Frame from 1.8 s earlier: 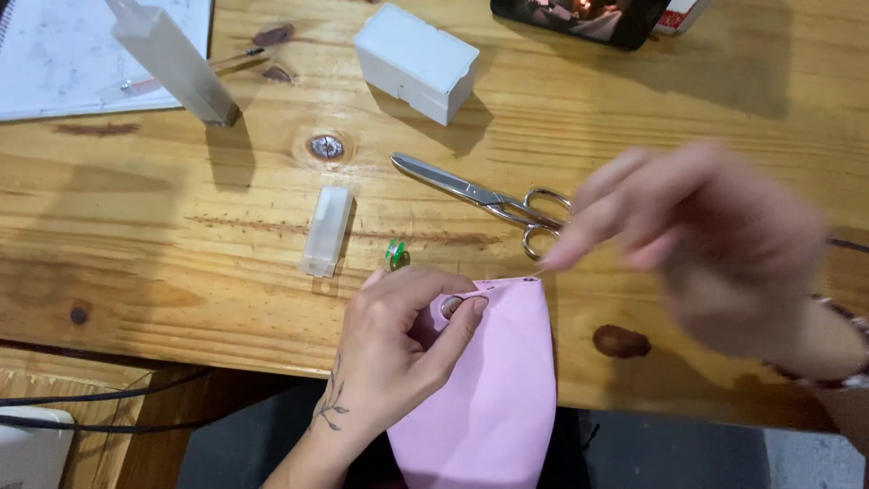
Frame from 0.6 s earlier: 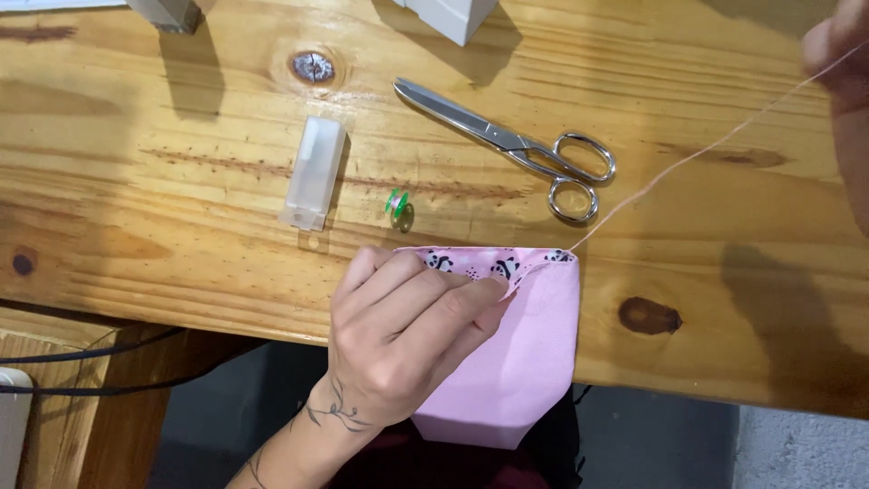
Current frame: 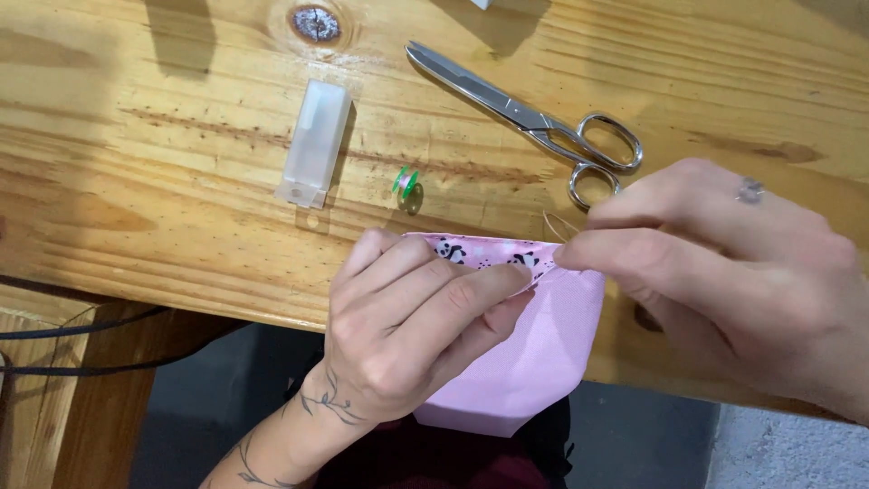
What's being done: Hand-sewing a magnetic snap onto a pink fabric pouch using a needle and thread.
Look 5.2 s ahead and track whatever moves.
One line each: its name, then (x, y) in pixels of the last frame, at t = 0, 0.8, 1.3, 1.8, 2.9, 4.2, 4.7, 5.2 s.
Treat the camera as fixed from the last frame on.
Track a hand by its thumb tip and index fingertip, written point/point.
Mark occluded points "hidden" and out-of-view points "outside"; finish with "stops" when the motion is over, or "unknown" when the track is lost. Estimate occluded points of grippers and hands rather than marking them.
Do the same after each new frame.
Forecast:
pink fabric pouch with panda lining: (516, 340) (507, 333) (510, 335) (509, 337) (510, 342) (487, 359) (488, 375) (493, 372)
sewing needle with pink thread: (554, 262) (537, 278) (536, 275) (536, 276) (540, 273) (517, 282) (508, 293) (524, 285)
left hand: (523, 288)/(519, 271) (493, 260)/(498, 297) (500, 268)/(504, 289) (508, 267)/(501, 288) (514, 284)/(498, 280) (518, 289)/(502, 273) (513, 284)/(504, 277) (524, 289)/(505, 276)
right hand: (626, 242)/(570, 258) (586, 261)/(557, 264) (585, 266)/(553, 267) (585, 246)/(558, 261) (586, 228)/(552, 253) (549, 270)/(535, 276) (532, 294)/(524, 274) (551, 269)/(532, 259)

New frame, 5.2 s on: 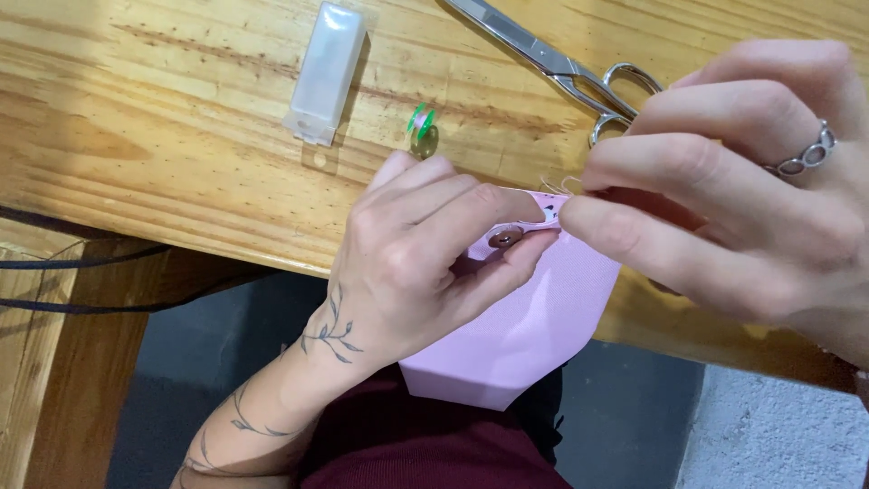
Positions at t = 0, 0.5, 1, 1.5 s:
pink fabric pouch with panda lining: (519, 310) (521, 314) (522, 309) (528, 293)
sewing needle with pink thread: (559, 217) (546, 215) (574, 218) (577, 216)
left hand: (556, 226)/(537, 211) (538, 218)/(534, 213) (558, 228)/(534, 212) (557, 223)/(533, 214)
right hand: (592, 198)/(570, 190) (570, 193)/(563, 211) (617, 259)/(578, 214) (656, 224)/(603, 203)

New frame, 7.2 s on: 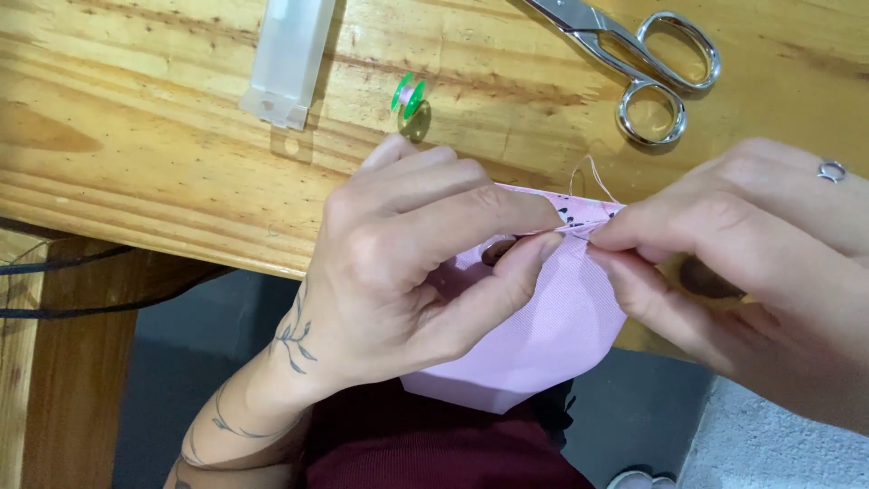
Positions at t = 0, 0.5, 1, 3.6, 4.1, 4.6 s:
pink fabric pouch with panda lining: (536, 312) (542, 309) (543, 315) (590, 313) (600, 312) (606, 293)
left hand: (551, 232)/(561, 223) (555, 227)/(570, 215) (565, 224)/(560, 216) (597, 262)/(575, 269) (596, 263)/(579, 260) (590, 259)/(577, 258)

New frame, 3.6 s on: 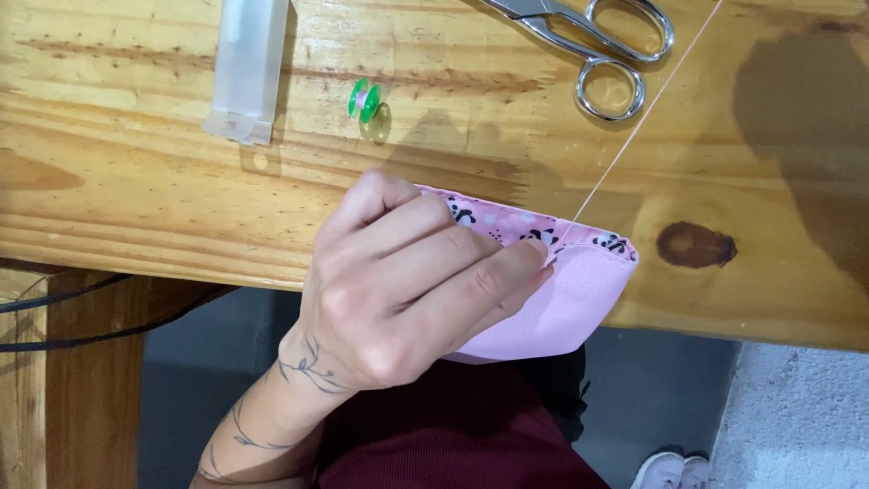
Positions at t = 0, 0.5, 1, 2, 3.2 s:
pink fabric pouch with panda lining: (543, 292) (554, 291) (554, 271) (514, 244) (521, 253)
sewing needle with pink thread: hidden hidden (542, 206) (534, 225) (530, 229)
left hand: (545, 242)/(526, 251) (545, 243)/(531, 242) (533, 240)/(528, 240) (474, 242)/(501, 242) (498, 231)/(509, 240)

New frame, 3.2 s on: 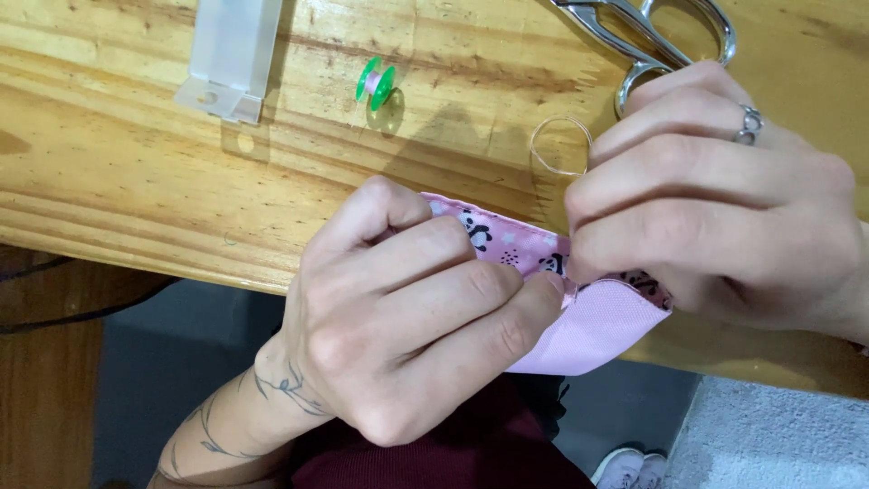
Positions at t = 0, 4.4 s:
pink fabric pouch with panda lining: (563, 310) (677, 203)

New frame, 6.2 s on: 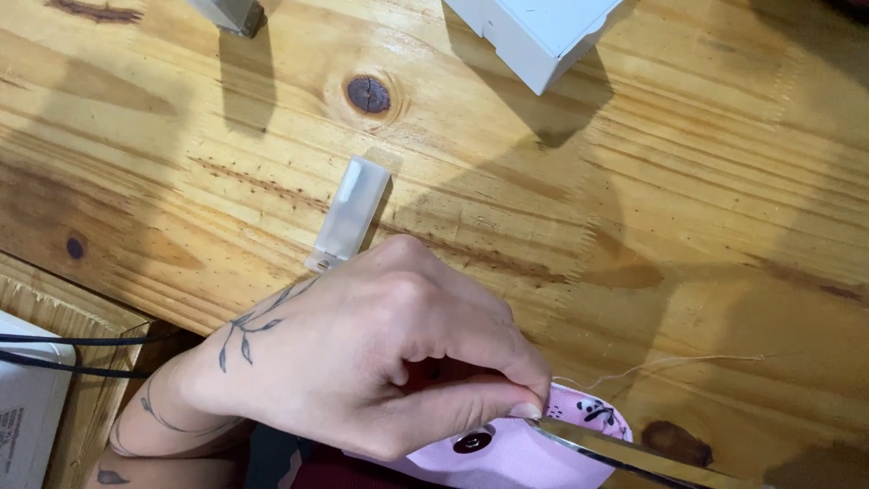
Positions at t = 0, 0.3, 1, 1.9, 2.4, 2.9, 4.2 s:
pink fabric pouch with panda lining: (509, 448) (506, 449) (484, 432) (483, 390) (582, 428) (522, 478) (506, 448)
silver metal scissors: hidden hidden (711, 229) (648, 205) (705, 217) stops
sewing needle with pink thread: (740, 357) (740, 357) (740, 357) (740, 357) (845, 392) outside (491, 427)
left hand: (533, 405)/(550, 411) (531, 410)/(550, 409) (488, 204)/(495, 195) (440, 323)/(424, 364) (596, 388)/(589, 351) (549, 430)/(543, 391) (478, 431)/(506, 426)

